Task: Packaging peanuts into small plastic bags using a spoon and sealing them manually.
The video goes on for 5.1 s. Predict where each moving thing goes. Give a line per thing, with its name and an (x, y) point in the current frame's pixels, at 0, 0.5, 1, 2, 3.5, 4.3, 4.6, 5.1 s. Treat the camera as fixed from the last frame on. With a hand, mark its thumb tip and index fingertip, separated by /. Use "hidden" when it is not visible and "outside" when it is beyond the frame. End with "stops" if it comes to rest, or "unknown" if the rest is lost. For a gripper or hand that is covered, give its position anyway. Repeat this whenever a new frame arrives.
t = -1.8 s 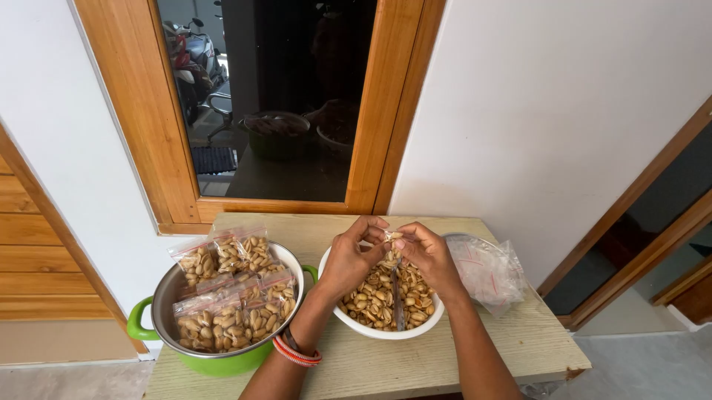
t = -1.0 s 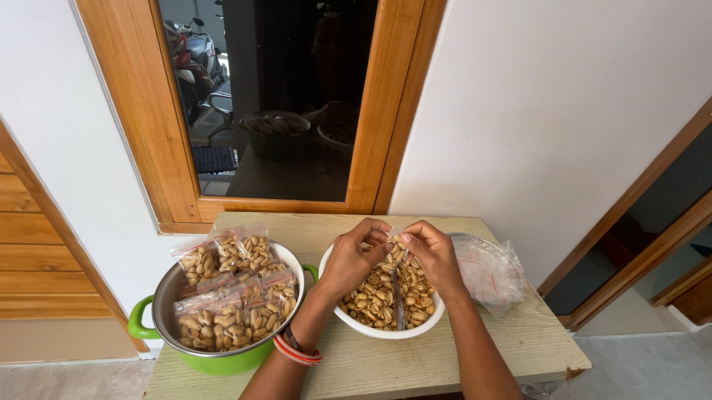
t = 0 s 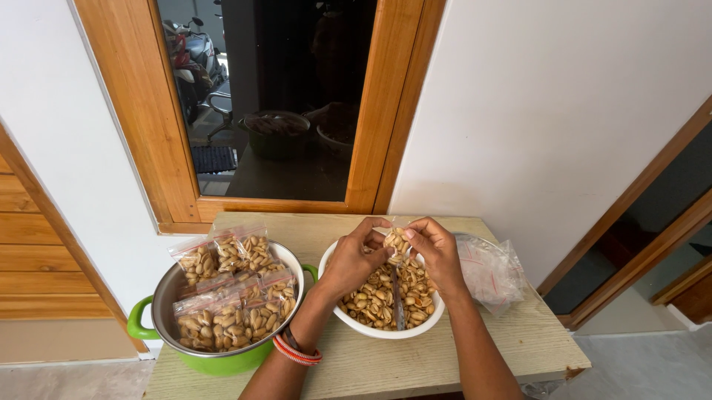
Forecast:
left hand: (390, 254)/(389, 226) (391, 255)/(389, 226) (391, 258)/(389, 227) (385, 243)/(384, 232) (388, 252)/(391, 239) stops
right hand: (406, 230)/(404, 229) (398, 240)/(400, 234) (394, 248)/(397, 235) (406, 231)/(404, 232) stops

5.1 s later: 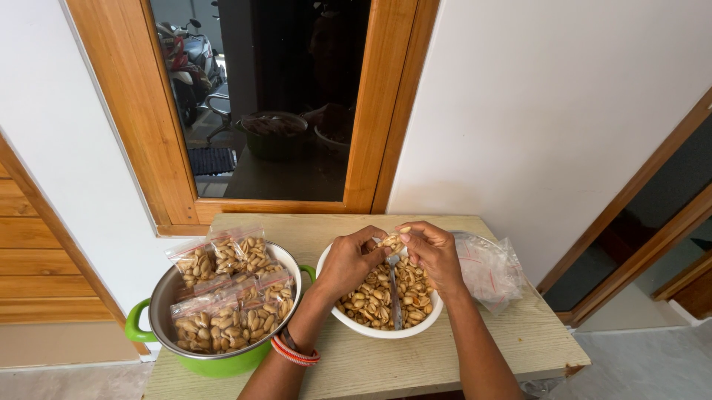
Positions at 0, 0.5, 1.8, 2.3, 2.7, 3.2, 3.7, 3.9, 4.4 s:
left hand: (384, 254)/(387, 242) (383, 249)/(384, 237) (380, 245)/(380, 234) (382, 246)/(386, 229) (383, 242)/(385, 227) (380, 246)/(381, 219) stops
right hand: (401, 235)/(397, 226) (405, 235)/(401, 229) (397, 241)/(395, 224) (416, 224)/(403, 228) (411, 227)/(403, 226) (396, 243)/(404, 219) (393, 247)/(401, 219) (395, 246)/(401, 220) (390, 250)/(396, 219)

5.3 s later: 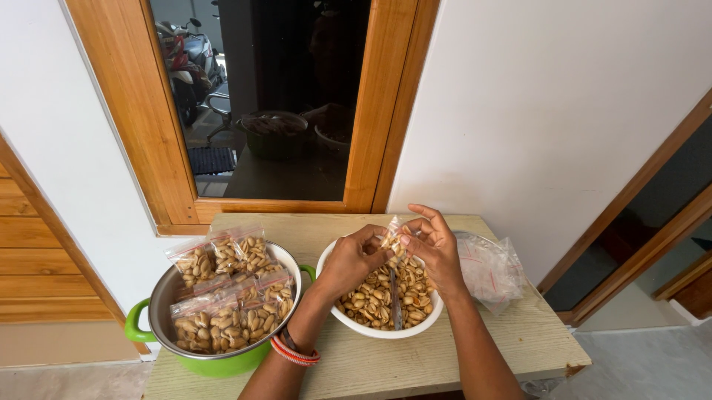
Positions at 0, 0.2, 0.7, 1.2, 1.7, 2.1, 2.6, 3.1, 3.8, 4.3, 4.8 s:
small zip bag of peanuts: (393, 239) (393, 237) (394, 240) (383, 222) (387, 226) (386, 230) (383, 229) (359, 218) (354, 223) stops
metal spoon: (395, 293) (395, 293) (395, 293) (395, 293) (395, 293) (395, 293) (395, 293) (395, 293) (409, 251) (413, 247) (410, 258)
left hand: (387, 258)/(389, 237) (386, 252)/(387, 233) (387, 255)/(389, 237) (384, 238)/(381, 219) (391, 241)/(387, 222) (388, 239)/(383, 230) (383, 231)/(380, 225) (355, 219)/(357, 204) (346, 219)/(349, 199) (385, 234)/(368, 206) (360, 230)/(352, 198)
right hand: (401, 239)/(411, 206) (406, 235)/(413, 205) (405, 231)/(401, 227) (406, 233)/(402, 214) (397, 242)/(395, 228) (393, 244)/(392, 239) (396, 235)/(391, 227) (403, 240)/(395, 231) (410, 264)/(407, 261) (436, 237)/(424, 247) (431, 242)/(420, 252)

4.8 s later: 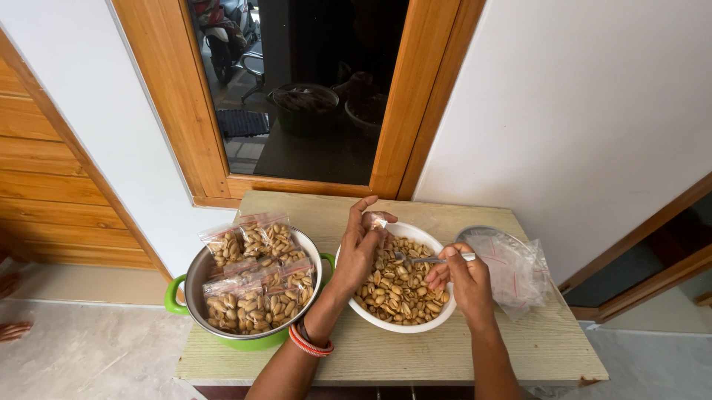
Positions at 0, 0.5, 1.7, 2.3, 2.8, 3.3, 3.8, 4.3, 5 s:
small zip bag of peanuts: (377, 230) (383, 233) (384, 238) (382, 237) (387, 242) (393, 245) stops
metal spoon: (429, 259) (445, 259) (436, 237) (409, 283) stops
left hand: (380, 234)/(375, 198) (402, 237)/(394, 219) (400, 251)/(394, 220) (403, 242)/(394, 218) (385, 224)/(394, 216) (404, 236)/(404, 231) (381, 221)/(396, 225) (384, 220)/(398, 226) (402, 232)/(397, 235)
right hand: (453, 249)/(441, 256) (474, 249)/(462, 259) (469, 255)/(456, 251) (437, 318)/(425, 284) (386, 254)/(383, 248) (397, 244)/(402, 240) (405, 242)/(402, 237) (403, 248)/(401, 241) (405, 238)/(405, 249)

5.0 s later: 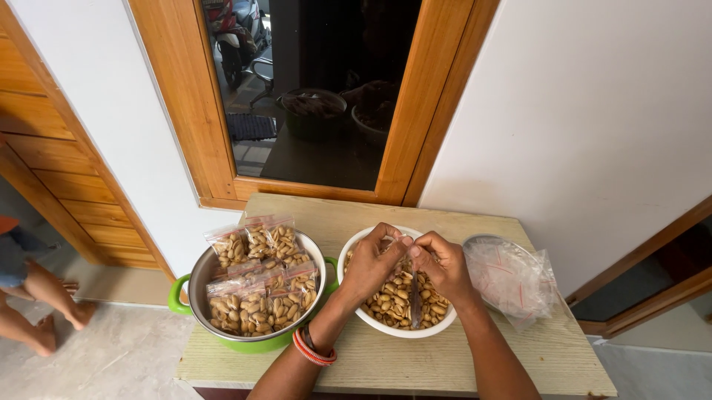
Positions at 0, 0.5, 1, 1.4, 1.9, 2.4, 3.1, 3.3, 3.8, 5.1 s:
small zip bag of peanuts: (400, 251) (402, 250) (403, 254) (402, 251) (402, 244) (404, 241) (407, 235) (406, 235) (405, 242) (405, 251)
left hand: (409, 240)/(404, 242) (410, 244)/(404, 239) (402, 236)/(406, 243) (414, 241)/(412, 241) (421, 249)/(416, 237) (416, 249)/(408, 229) (407, 243)/(408, 223) (407, 245)/(408, 223) (411, 244)/(412, 227) (405, 241)/(405, 236)
right hand: (411, 246)/(411, 257) (414, 243)/(410, 253) (413, 248)/(416, 243) (414, 243)/(415, 253) (415, 241)/(415, 241) (416, 243)/(414, 238) (408, 249)/(408, 228) (412, 244)/(409, 228) (415, 238)/(409, 232) (393, 266)/(395, 248)

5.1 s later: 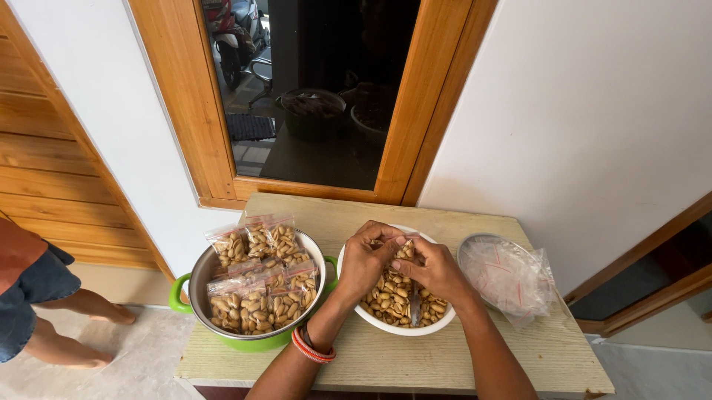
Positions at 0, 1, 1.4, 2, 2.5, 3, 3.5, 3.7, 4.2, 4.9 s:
small zip bag of peanuts: (404, 250) (353, 254) (240, 237) (239, 237) hidden hidden hidden hidden (247, 248) (247, 248)
empty clear zip bag: hidden hidden hidden hidden hidden hidden hidden hidden (510, 283) (424, 251)
left hand: (404, 239)/(404, 235) (349, 248)/(350, 240) (241, 218)/(244, 217) (236, 236)/(244, 224) (235, 232)/(239, 217) (270, 241)/(284, 215) (272, 236)/(286, 209) (311, 242)/(322, 209) (429, 270)/(437, 251) (414, 257)/(411, 222)
right hand: (393, 264)/(394, 247) (392, 268)/(387, 249) (392, 264)/(385, 249) (391, 264)/(385, 250) (390, 264)/(384, 250) (466, 235)/(457, 228) (486, 280)/(488, 260) (496, 273)/(496, 256) (503, 289)/(499, 278) (435, 247)/(432, 259)

